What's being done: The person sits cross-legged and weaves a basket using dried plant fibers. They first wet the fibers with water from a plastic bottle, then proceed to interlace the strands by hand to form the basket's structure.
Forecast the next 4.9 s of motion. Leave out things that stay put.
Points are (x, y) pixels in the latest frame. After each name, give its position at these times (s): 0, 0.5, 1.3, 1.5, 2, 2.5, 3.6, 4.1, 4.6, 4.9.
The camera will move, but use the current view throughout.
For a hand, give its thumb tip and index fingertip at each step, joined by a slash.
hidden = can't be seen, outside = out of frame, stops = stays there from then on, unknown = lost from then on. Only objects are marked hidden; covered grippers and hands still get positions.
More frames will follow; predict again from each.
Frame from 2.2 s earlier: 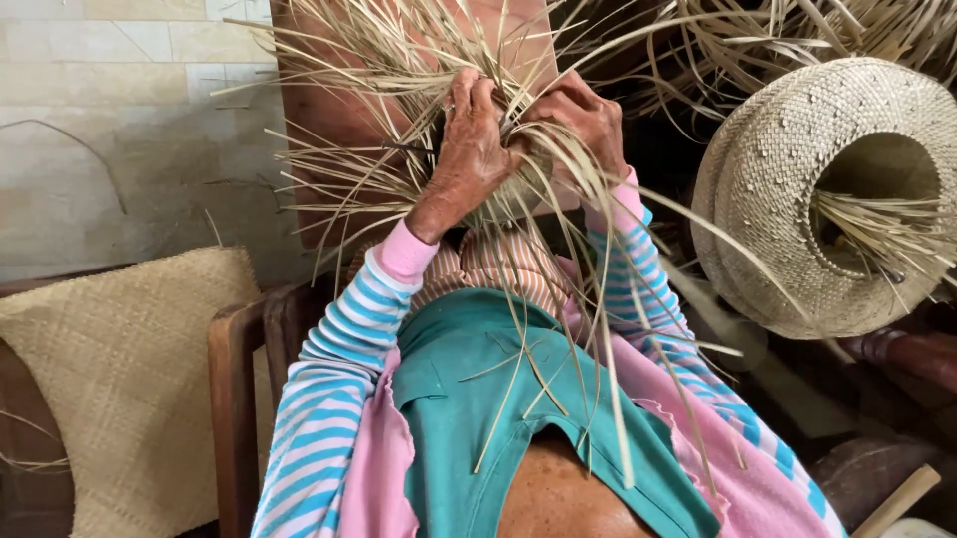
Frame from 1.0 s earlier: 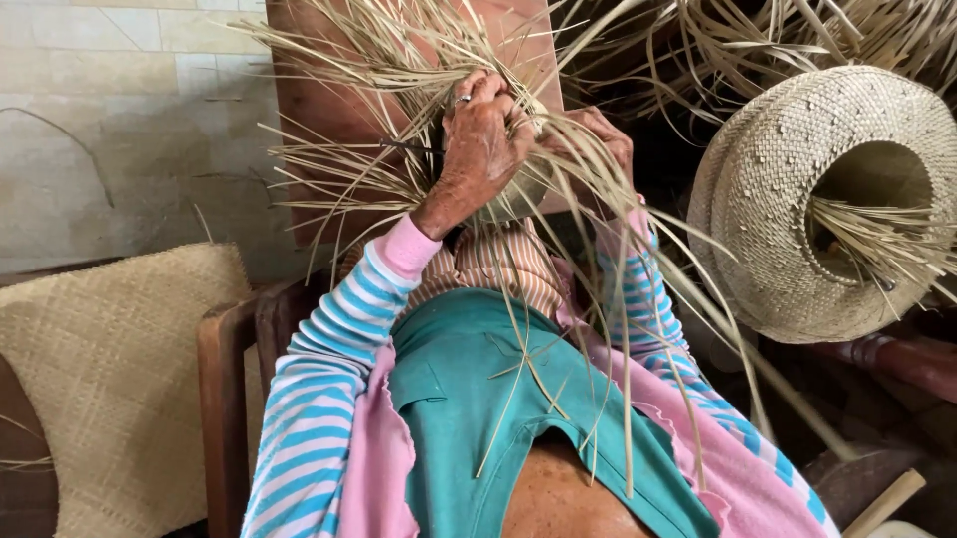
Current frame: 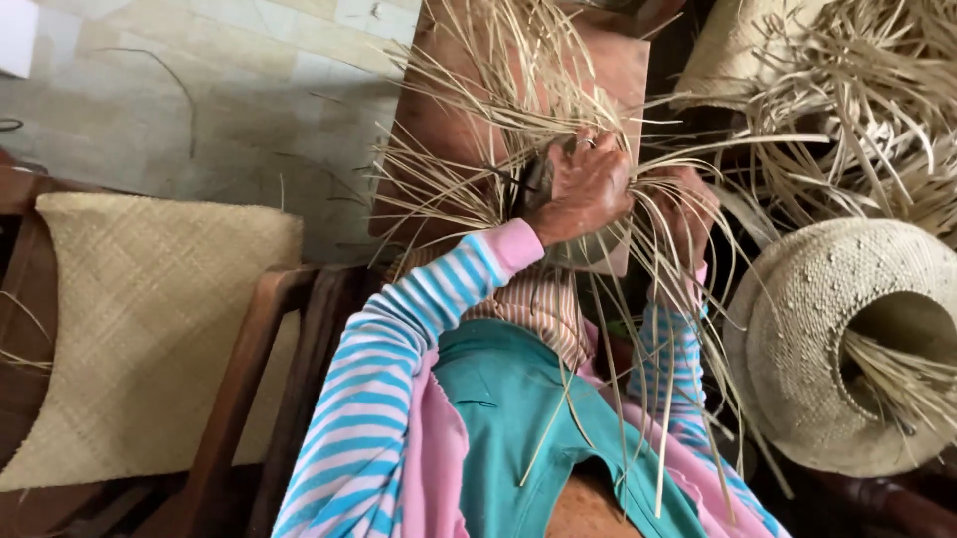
left hand: (625, 202)/(619, 178) (623, 197)/(621, 185) (535, 49)/(538, 53) (589, 115)/(605, 88) (652, 284)/(648, 252) (650, 280)/(649, 248) (642, 248)/(637, 212) (646, 261)/(642, 206) (633, 251)/(613, 230) (655, 249)/(657, 232)
right hand: (637, 228)/(626, 213) (668, 241)/(617, 231) (688, 272)/(618, 291) (675, 271)/(610, 288) (650, 200)/(647, 199) (629, 182)/(641, 186) (636, 176)/(640, 178) (640, 174)/(630, 184) (603, 217)/(606, 215) (650, 207)/(670, 166)

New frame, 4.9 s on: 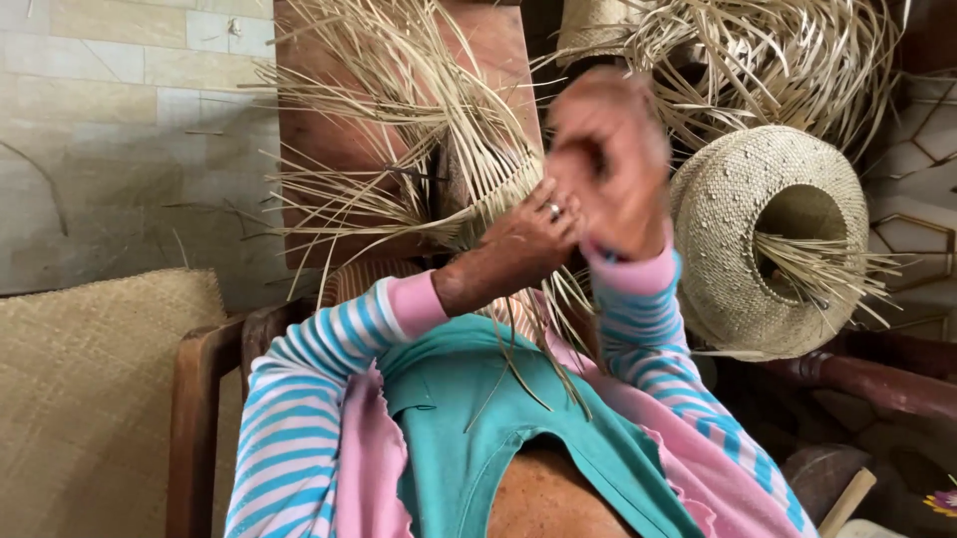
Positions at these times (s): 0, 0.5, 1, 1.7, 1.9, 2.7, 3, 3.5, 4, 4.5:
left hand: (567, 200)/(566, 183) (550, 241)/(554, 219) (570, 211)/(582, 206) (500, 175)/(498, 166) (483, 172)/(481, 181) (478, 196)/(467, 179) (479, 195)/(473, 178) (476, 201)/(473, 190) (474, 202)/(469, 182) (482, 197)/(472, 183)
right hand: (547, 160)/(556, 114) (538, 143)/(540, 120) (560, 152)/(535, 126) (558, 153)/(542, 135) (548, 172)/(537, 155) (530, 187)/(526, 164) (494, 208)/(495, 192) (464, 190)/(472, 182) (493, 202)/(504, 209) (558, 190)/(557, 178)

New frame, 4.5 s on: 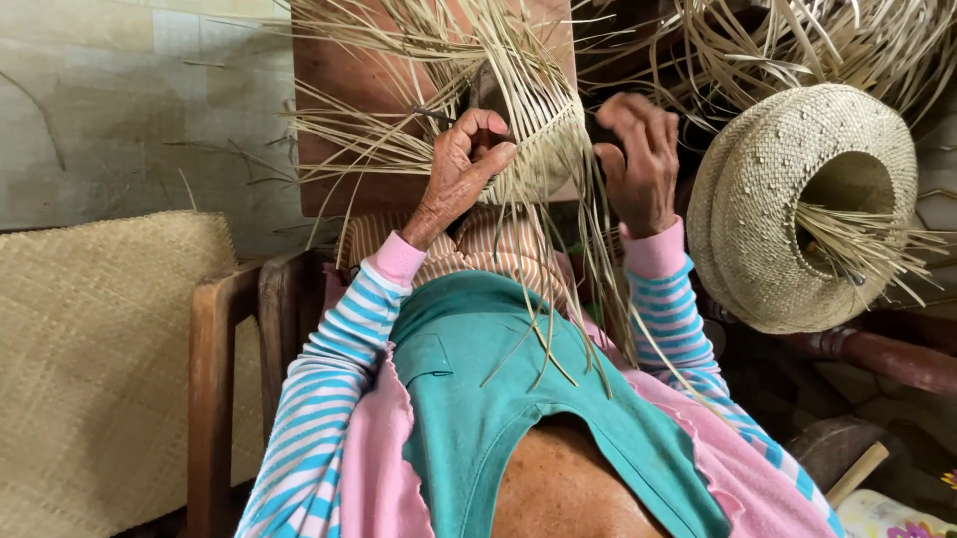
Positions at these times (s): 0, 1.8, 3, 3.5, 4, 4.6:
left hand: (514, 149)/(504, 132) (518, 143)/(514, 144) (517, 134)/(509, 133) (546, 137)/(495, 73) (531, 125)/(524, 122) (537, 130)/(510, 60)
right hand: (599, 143)/(597, 131) (550, 142)/(555, 108) (539, 156)/(534, 163) (552, 130)/(547, 100) (552, 175)/(540, 151) (580, 110)/(550, 86)

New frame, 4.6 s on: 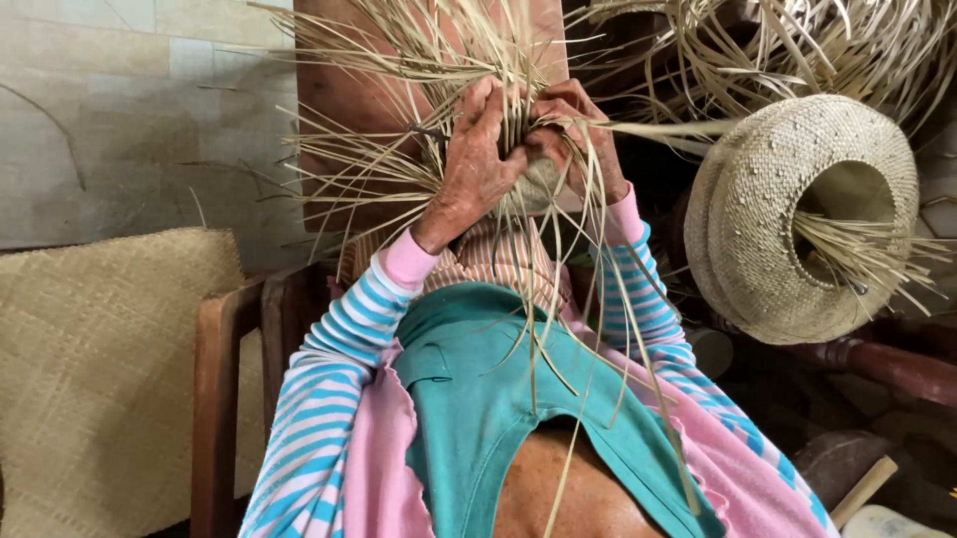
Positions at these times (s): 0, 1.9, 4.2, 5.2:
left hand: (530, 145)/(503, 79) (526, 138)/(530, 143) (550, 123)/(536, 99) (556, 134)/(511, 56)
right hand: (570, 126)/(541, 103) (547, 162)/(547, 140) (551, 109)/(560, 101) (607, 133)/(583, 113)

